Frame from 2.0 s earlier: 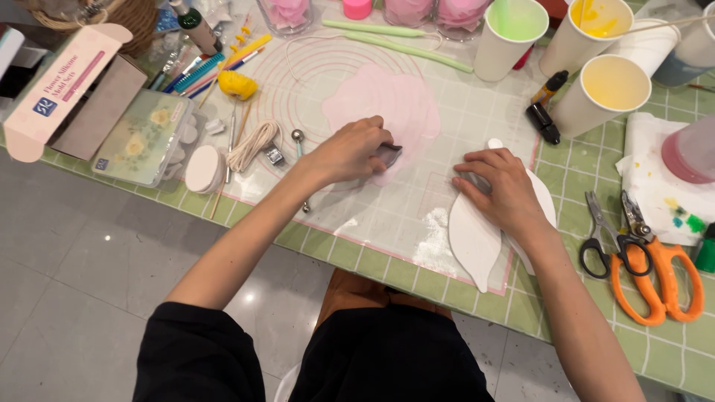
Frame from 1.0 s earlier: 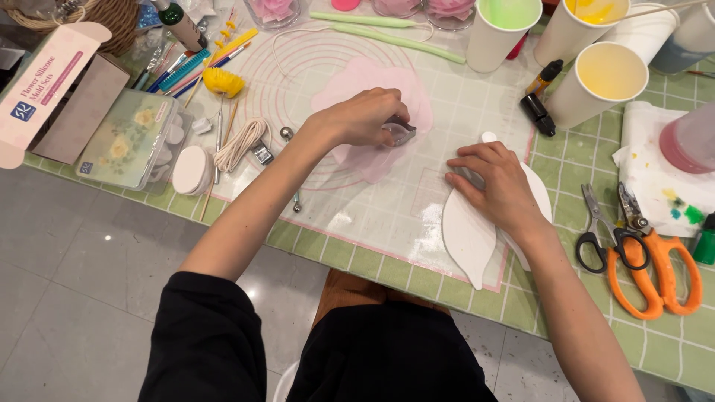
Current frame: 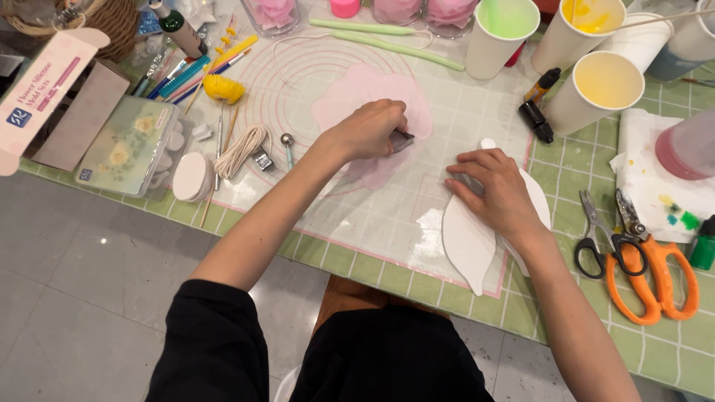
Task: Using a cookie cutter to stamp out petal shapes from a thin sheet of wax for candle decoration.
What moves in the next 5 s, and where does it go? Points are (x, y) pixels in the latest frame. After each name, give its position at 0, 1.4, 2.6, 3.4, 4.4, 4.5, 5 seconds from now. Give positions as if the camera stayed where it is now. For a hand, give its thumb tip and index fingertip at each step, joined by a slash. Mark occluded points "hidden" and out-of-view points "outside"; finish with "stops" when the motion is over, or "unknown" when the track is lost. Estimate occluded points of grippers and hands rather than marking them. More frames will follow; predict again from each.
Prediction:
metal petal-shaped cookie cutter: (400, 140) (366, 53) (270, 98) stops
thin pink wax sheet: (378, 117) (378, 117) (378, 117) (378, 117) (381, 123) (382, 124) (358, 135)
left hand: (386, 148)/(402, 131) (365, 71)/(374, 41) (331, 58)/(344, 41) (348, 66)/(354, 46) (347, 59)/(352, 42) (347, 62)/(352, 42) (352, 58)/(344, 58)

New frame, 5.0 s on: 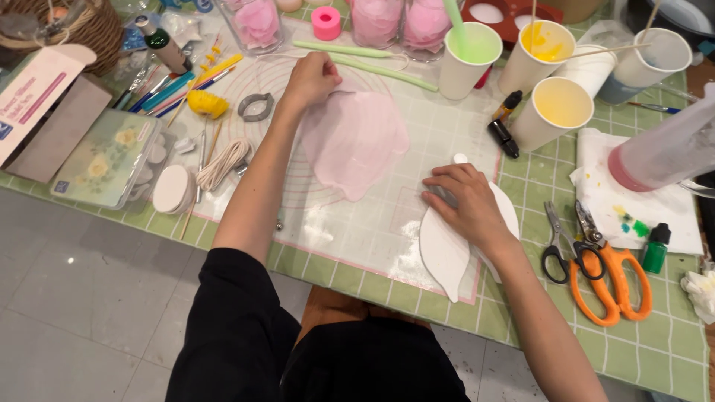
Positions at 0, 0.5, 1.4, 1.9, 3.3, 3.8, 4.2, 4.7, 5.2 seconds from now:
thin pink wax sheet: (354, 140) (355, 144) (350, 158) (335, 143) hidden (303, 90) (311, 95) (411, 125) (439, 133)
left hand: (337, 77)/(330, 77) (350, 76)/(342, 75) (341, 147)/(349, 101) (321, 109)/(329, 101) unknown
right hand: (426, 199)/(427, 186) (417, 159)/(430, 120) (356, 113)/(349, 121) (345, 179)/(363, 165) (363, 165)/(356, 154) (353, 168)/(358, 160) (363, 127)/(354, 120) (444, 84)/(382, 94) (453, 111)/(436, 105)

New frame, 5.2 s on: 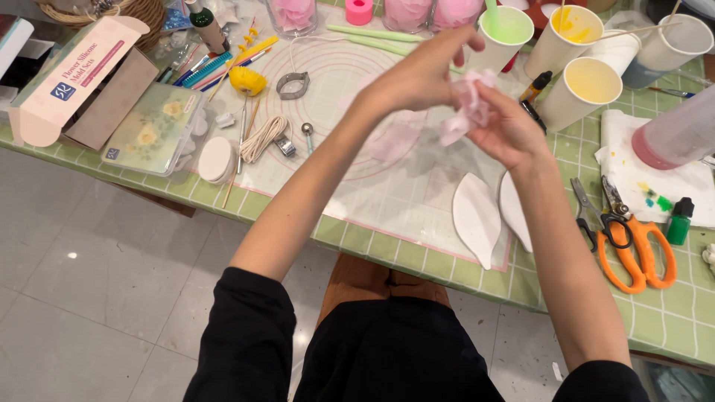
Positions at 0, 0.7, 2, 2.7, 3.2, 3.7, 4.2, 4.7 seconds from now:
thin pink wax sheet: (469, 107) (493, 126) (476, 128) (502, 122) (570, 149) (702, 157) outside outside
left hand: (451, 100)/(470, 50) (395, 144)/(390, 142) (359, 150)/(370, 145) (477, 133)/(467, 137) (581, 145)/(565, 145) (687, 131)/(667, 152) outside outside
right hand: (485, 84)/(467, 80) (514, 115)/(497, 105) (500, 118)/(481, 108) (532, 114)/(514, 99) (596, 141)/(563, 123) (714, 153)/(694, 138) outside outside

